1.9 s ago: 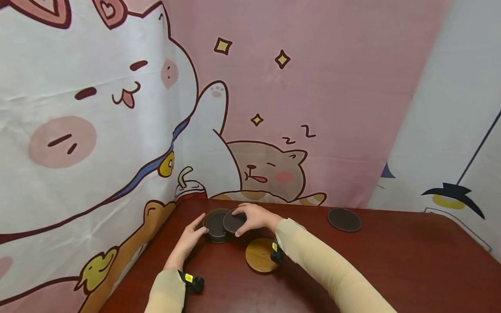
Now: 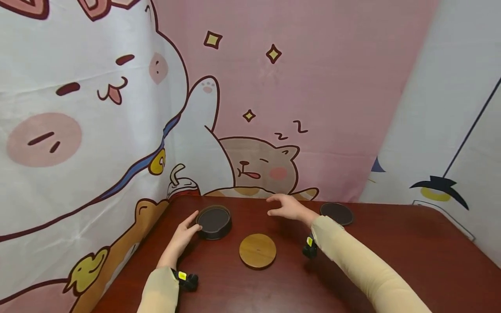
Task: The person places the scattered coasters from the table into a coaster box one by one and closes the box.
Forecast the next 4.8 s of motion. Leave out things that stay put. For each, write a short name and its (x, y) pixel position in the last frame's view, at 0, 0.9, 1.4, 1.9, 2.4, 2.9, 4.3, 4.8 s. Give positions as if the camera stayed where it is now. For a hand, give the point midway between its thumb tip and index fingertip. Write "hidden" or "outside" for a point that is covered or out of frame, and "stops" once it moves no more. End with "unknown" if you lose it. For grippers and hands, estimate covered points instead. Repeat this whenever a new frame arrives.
dark round coaster: (337, 214) (335, 213) (333, 212) (333, 212) (337, 206) (340, 193) (298, 205) (277, 207)
right hand: (273, 208) (340, 207) (337, 212) (336, 214) (340, 207) (344, 195) (302, 208) (281, 211)

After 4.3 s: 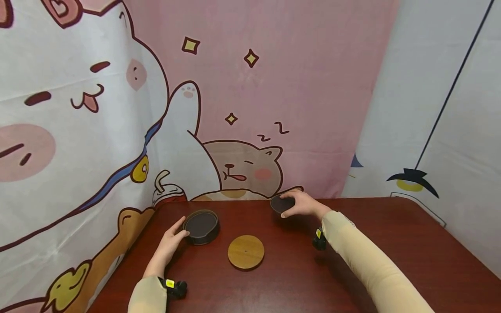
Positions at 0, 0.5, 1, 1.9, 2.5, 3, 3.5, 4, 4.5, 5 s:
dark round coaster: (283, 204) (263, 207) (239, 211) (215, 221) (200, 222) stops
right hand: (287, 207) (267, 211) (242, 214) (219, 224) (216, 223) (219, 226) (220, 227) (235, 227) (250, 242) (250, 250)

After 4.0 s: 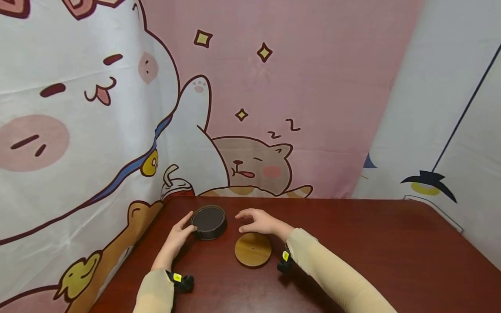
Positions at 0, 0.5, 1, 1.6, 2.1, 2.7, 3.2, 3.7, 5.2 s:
round wooden lid: (253, 249) (253, 249) (253, 249) (253, 249) (254, 249) (257, 244) (261, 231) (267, 215) (243, 212)
right hand: (243, 224) (258, 241) (258, 249) (257, 255) (257, 252) (262, 249) (268, 238) (275, 222) (249, 219)

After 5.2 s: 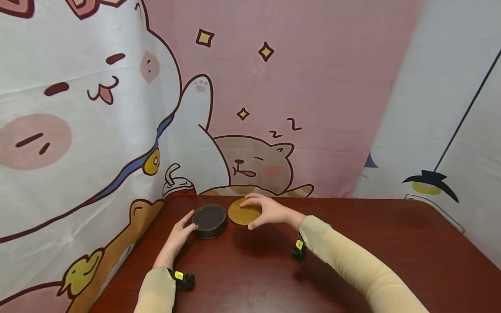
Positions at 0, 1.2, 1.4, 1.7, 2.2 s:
round wooden lid: (244, 211) (219, 215) (216, 216) (213, 216) (209, 215)
right hand: (250, 218) (223, 219) (221, 219) (218, 219) (216, 220)

